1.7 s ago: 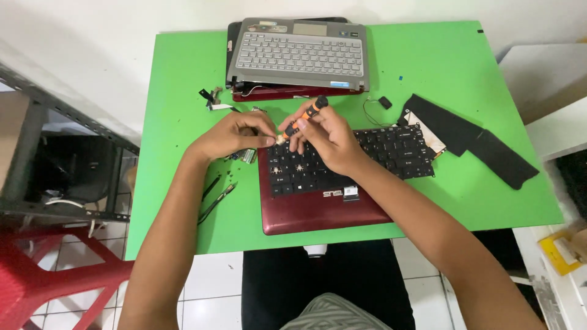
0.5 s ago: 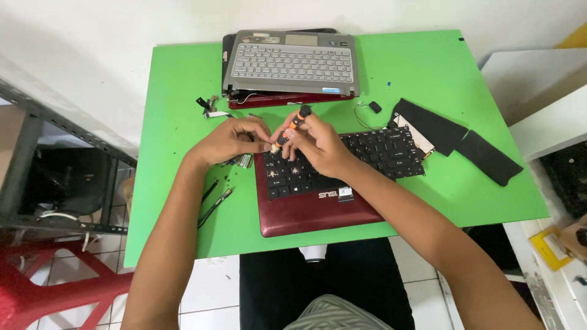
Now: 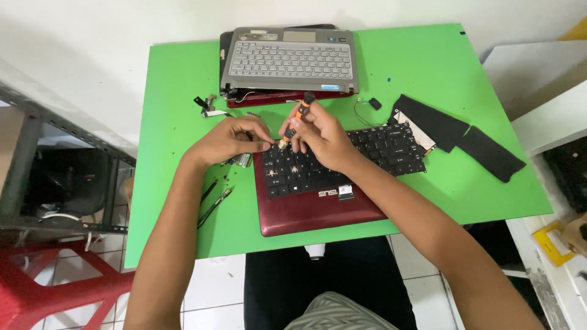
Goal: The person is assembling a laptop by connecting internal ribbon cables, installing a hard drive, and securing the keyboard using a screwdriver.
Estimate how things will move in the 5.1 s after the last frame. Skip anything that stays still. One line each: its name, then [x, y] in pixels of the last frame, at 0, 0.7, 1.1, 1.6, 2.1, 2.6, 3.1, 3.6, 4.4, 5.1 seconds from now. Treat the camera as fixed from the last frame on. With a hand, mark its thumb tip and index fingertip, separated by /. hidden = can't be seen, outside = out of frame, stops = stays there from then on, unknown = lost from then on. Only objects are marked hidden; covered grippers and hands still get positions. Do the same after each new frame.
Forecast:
orange and black screwdriver: [296, 120] [296, 119] [293, 125] [305, 114] [303, 115] [301, 117] [298, 122] [298, 122] [305, 113] [306, 114]

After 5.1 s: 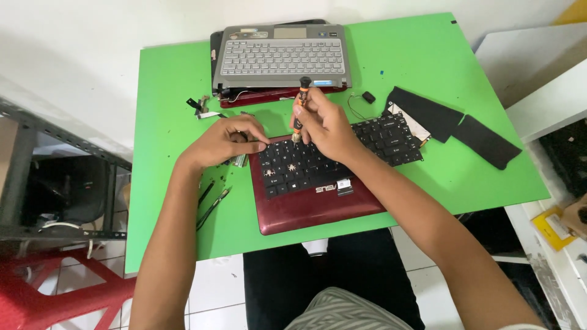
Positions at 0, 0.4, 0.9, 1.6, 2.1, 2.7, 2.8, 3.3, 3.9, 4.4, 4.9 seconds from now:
orange and black screwdriver: [301, 109] [310, 102] [307, 105] [299, 114] [303, 111] [333, 100] [335, 105] [335, 104] [330, 107] [332, 103] [327, 109]
left hand: [264, 148]/[268, 142] [264, 148]/[269, 142] [264, 148]/[268, 143] [264, 147]/[268, 142] [265, 148]/[268, 143] [267, 150]/[280, 144] [268, 149]/[289, 145] [292, 154]/[297, 138] [290, 149]/[297, 138] stops
right hand: [299, 109]/[293, 109] [307, 101]/[302, 101] [305, 103]/[301, 105] [297, 113]/[291, 112] [300, 110]/[296, 108] [331, 99]/[326, 98] [333, 103]/[328, 104] [332, 102]/[328, 103] [328, 106]/[322, 106] [331, 104]/[326, 102] [325, 109]/[319, 107]

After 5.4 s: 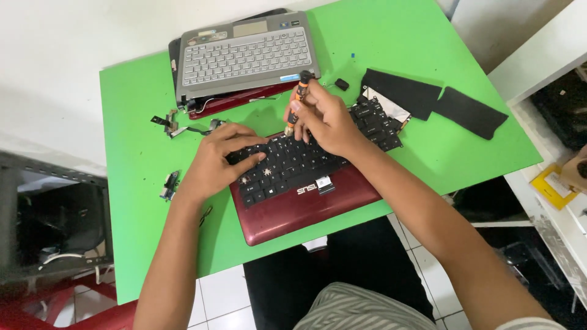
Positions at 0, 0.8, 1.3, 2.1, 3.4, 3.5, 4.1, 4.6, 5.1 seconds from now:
orange and black screwdriver: [297, 103] [304, 96] [301, 103] [309, 94] [307, 94] [311, 92] [323, 94] [336, 109] [339, 107]
right hand: [295, 102]/[289, 104] [302, 95]/[297, 95] [298, 101]/[293, 103] [306, 92]/[302, 92] [304, 93]/[300, 94] [308, 90]/[304, 91] [319, 95]/[318, 97] [333, 110]/[330, 110] [336, 107]/[334, 106]

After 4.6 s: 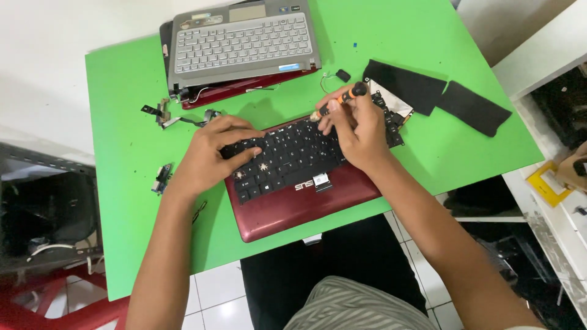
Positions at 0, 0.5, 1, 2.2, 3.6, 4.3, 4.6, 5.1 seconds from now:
orange and black screwdriver: [338, 103] [341, 101] [339, 101] [350, 94] [335, 100] [340, 95] [346, 94] [351, 91]
left hand: [259, 151]/[262, 138] [259, 152]/[263, 137] [259, 151]/[262, 137] [309, 119]/[304, 120] [303, 121]/[302, 118] stops
right hand: [335, 103]/[331, 103] [338, 100]/[336, 99] [336, 102]/[333, 101] [351, 91]/[345, 90] [334, 101]/[329, 99] [340, 94]/[336, 91] [344, 91]/[340, 90] [350, 88]/[346, 85]

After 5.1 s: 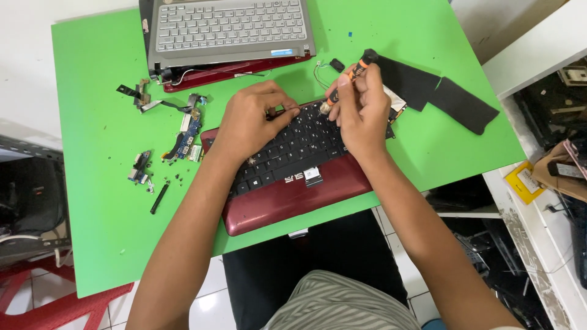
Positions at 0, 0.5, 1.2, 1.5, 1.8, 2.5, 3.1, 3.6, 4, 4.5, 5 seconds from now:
orange and black screwdriver: [347, 82] [346, 82] [337, 86] [336, 87] [351, 80] [351, 80] [359, 76] [363, 76] [359, 76] [372, 72] [379, 71]
right hand: [346, 79]/[341, 76] [347, 79]/[343, 77] [336, 84]/[332, 80] [334, 85]/[331, 83] [349, 74]/[347, 80] [352, 75]/[348, 72] [359, 68]/[355, 76] [361, 70]/[357, 72] [357, 70]/[352, 77] [372, 65]/[366, 72] [378, 64]/[373, 68]

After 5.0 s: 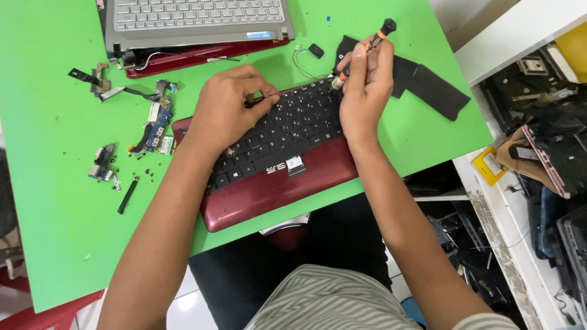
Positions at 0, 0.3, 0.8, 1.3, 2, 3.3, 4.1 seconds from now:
orange and black screwdriver: [362, 55] [364, 54] [336, 61] [336, 60] [326, 67] [326, 68] [317, 74]
right hand: [361, 48]/[356, 53] [365, 48]/[359, 53] [334, 56]/[329, 59] [335, 56]/[331, 59] [322, 67]/[318, 65] [322, 68]/[318, 69] [313, 75]/[307, 76]

